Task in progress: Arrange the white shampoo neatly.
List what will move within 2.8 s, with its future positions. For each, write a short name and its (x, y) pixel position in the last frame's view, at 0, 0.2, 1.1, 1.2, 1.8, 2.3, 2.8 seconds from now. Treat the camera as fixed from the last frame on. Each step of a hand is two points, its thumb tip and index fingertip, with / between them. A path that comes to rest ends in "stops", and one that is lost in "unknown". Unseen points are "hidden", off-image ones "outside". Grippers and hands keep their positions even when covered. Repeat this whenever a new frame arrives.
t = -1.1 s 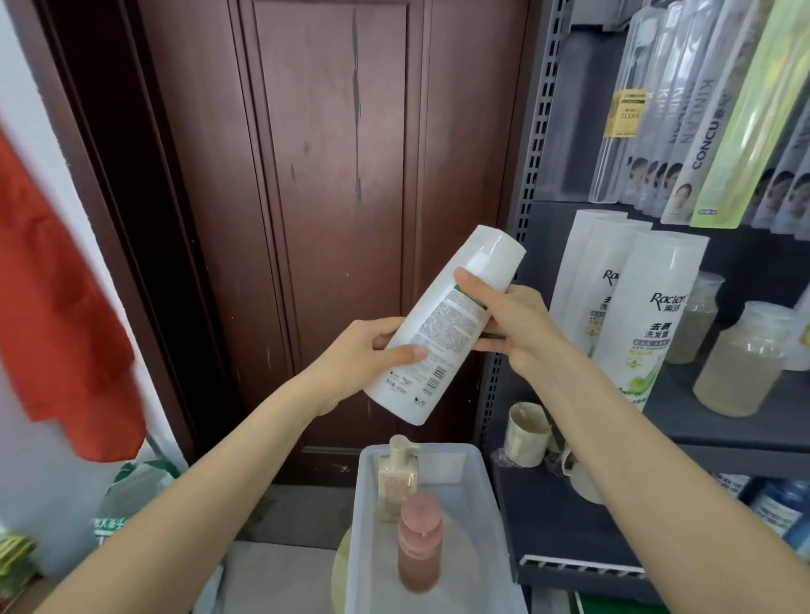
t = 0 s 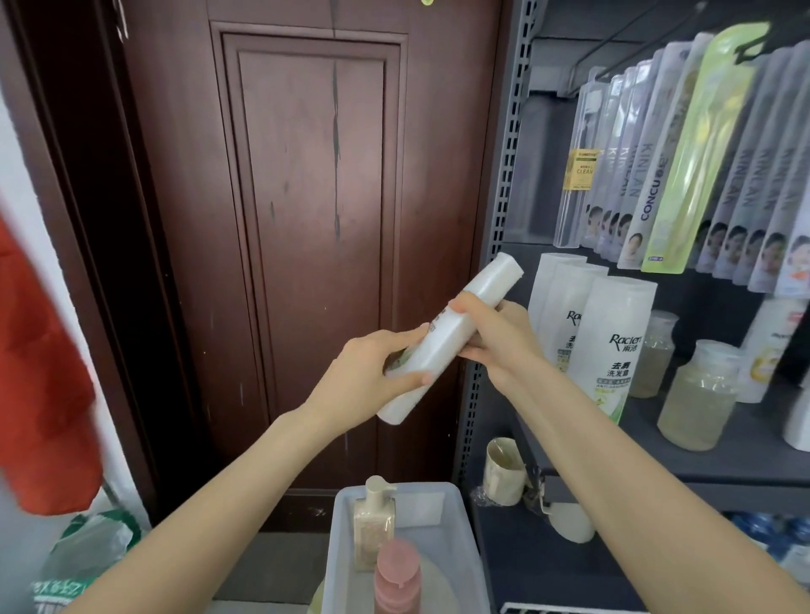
white shampoo bottle with green label: (449, 339) (453, 343) (494, 278) (492, 276) (506, 301) (515, 306) (518, 306)
left hand: (430, 370)/(429, 316) (447, 337)/(454, 312) (504, 250)/(482, 231) (501, 252)/(480, 235) (514, 282)/(497, 271) (527, 287)/(512, 275) (525, 273)/(532, 234)
right hand: (449, 306)/(456, 301) (462, 295)/(459, 290) (554, 262)/(553, 238) (550, 274)/(552, 254) (564, 269)/(578, 270) (553, 266)/(552, 255) (564, 261)/(587, 282)

